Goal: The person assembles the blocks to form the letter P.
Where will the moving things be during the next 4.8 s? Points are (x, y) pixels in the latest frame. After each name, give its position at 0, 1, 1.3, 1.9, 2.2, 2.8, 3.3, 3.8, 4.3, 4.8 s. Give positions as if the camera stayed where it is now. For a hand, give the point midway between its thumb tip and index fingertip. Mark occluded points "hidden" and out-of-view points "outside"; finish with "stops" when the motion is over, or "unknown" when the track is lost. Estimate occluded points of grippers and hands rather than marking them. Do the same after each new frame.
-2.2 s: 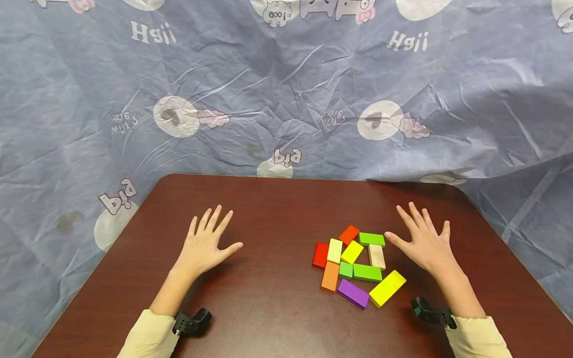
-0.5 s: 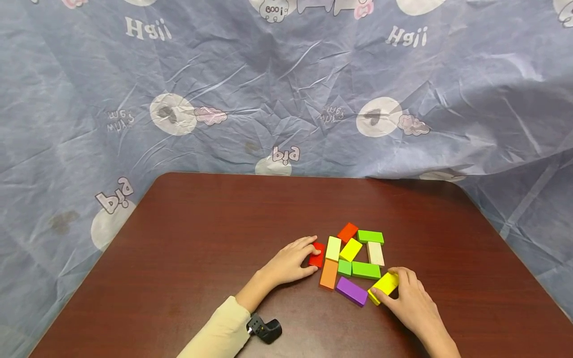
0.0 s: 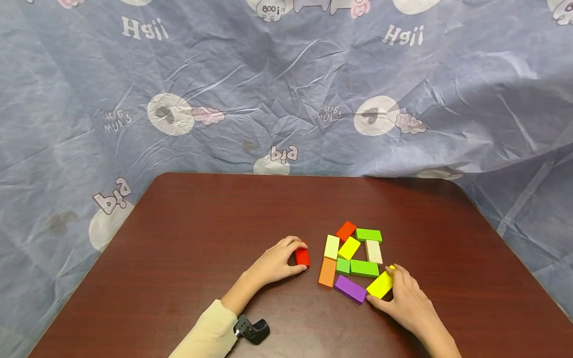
long yellow block: (382, 284) (324, 286) (295, 306) (290, 308) (292, 297) stops
red block: (303, 257) (291, 256) (290, 256) (290, 255) (290, 259) stops
pale yellow block: (331, 247) (331, 247) (331, 247) (331, 247) (331, 247) (331, 247) (330, 245) (310, 236) (291, 234) (290, 237)
left hand: (314, 258) (300, 256) (300, 256) (297, 264) (297, 283) (297, 282) (299, 288) stops
right hand: (384, 283) (325, 289) (293, 312) (291, 306) (296, 297) (299, 287) (334, 260) (314, 251) (298, 248) (298, 253)

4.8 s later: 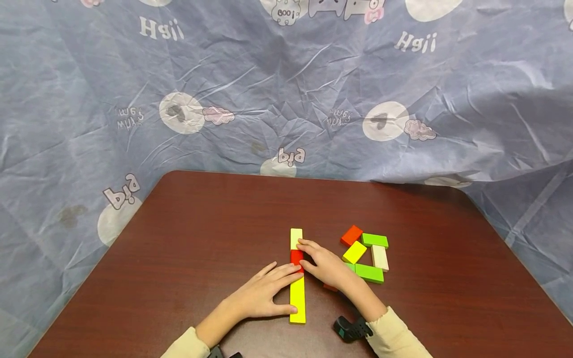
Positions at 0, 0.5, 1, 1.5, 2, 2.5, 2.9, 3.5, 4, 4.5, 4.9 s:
long yellow block: (297, 298) (305, 302) (306, 304) (306, 304) (306, 304) (306, 304) (306, 304) (306, 304) (311, 308) stops
red block: (297, 262) (303, 264) (305, 265) (305, 265) (305, 265) (305, 265) (305, 265) (305, 265) (309, 269) stops
pale yellow block: (296, 239) (302, 241) (304, 242) (304, 242) (304, 242) (304, 242) (304, 242) (304, 242) (307, 246) stops
red-orange block: (352, 236) (352, 236) (352, 236) (346, 235) (333, 236) (312, 219) (303, 222) (302, 222) (306, 225) stops
right hand: (304, 255) (311, 257) (324, 248) (348, 243) (339, 246) (320, 229) (310, 232) (309, 234) (311, 236) (324, 243) (338, 276)

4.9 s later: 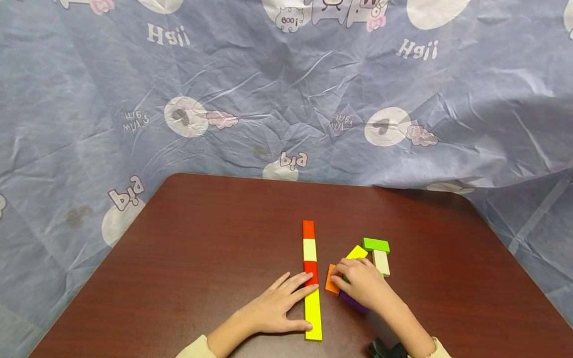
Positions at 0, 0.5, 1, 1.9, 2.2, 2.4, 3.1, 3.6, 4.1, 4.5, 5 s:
long yellow block: (312, 313) (312, 313) (312, 313) (312, 313) (312, 313) (312, 313) (321, 324) stops
red block: (311, 273) (311, 273) (311, 273) (311, 273) (311, 273) (311, 273) (319, 282) stops
orange block: (333, 279) (328, 257) (334, 232) (308, 212) (308, 212) (309, 212) (315, 216) stops
green rectangular block: (376, 245) (376, 245) (376, 245) (376, 245) (376, 245) (376, 245) (376, 245) (376, 245) (372, 242) (351, 234) (351, 227)
right hand: (339, 279) (334, 263) (338, 240) (315, 220) (314, 221) (315, 221) (322, 226) (342, 226) (377, 245) (358, 237) (355, 233)

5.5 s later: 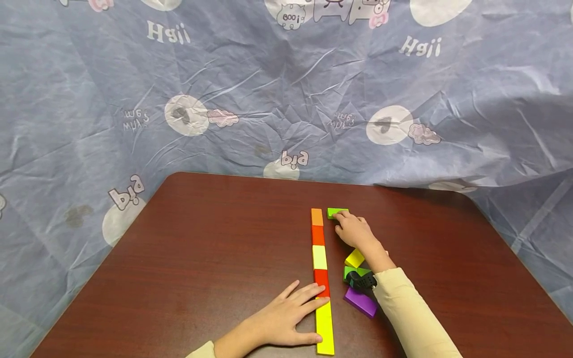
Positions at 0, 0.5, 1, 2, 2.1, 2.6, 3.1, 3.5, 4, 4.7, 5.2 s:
short yellow block: (355, 259) (355, 259) (355, 259) (351, 249) (348, 247) (343, 237) (353, 230) (359, 219) (353, 214) stops
right hand: (342, 221) (336, 221) (335, 221) (353, 256) (351, 254) (352, 248) (362, 241) (369, 228) (362, 222) (373, 232) (365, 229)

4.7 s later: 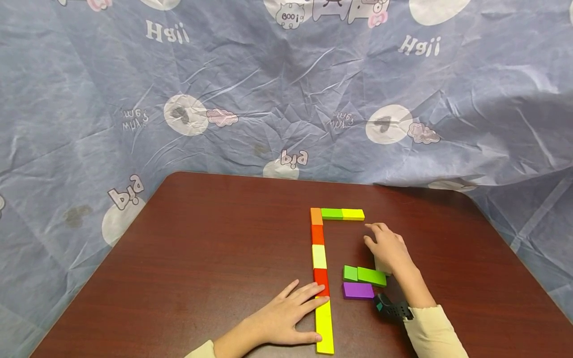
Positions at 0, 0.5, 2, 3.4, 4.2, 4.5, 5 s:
cream wooden block: (379, 266) (379, 266) (379, 258) (373, 236) stops
right hand: (373, 231) (364, 228) (381, 249) (382, 237) (385, 244) (376, 266) (377, 267)

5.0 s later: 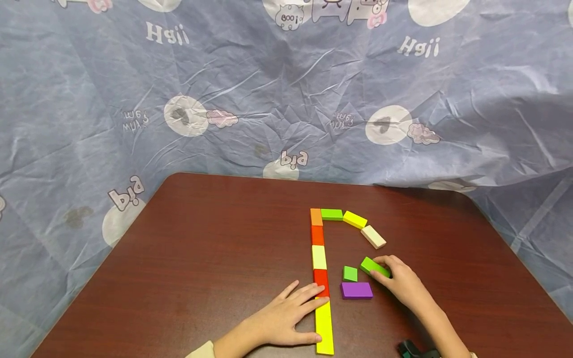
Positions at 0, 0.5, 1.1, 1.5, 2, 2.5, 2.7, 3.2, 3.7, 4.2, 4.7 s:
green rectangular block: (375, 268) (374, 269) (380, 262) (377, 260) stops
small green square block: (350, 273) (350, 273) (350, 273) (350, 273) (350, 273) (350, 273) (343, 272) (334, 272) stops
purple block: (356, 290) (356, 290) (356, 290) (356, 290) (356, 290) (356, 290) (356, 290) (355, 290) (354, 289) (355, 274) (352, 272)
right hand: (377, 268) (377, 267) (383, 262) (381, 259) (378, 257) (353, 273) (346, 275) (340, 276) (360, 293) (361, 280) (357, 277)

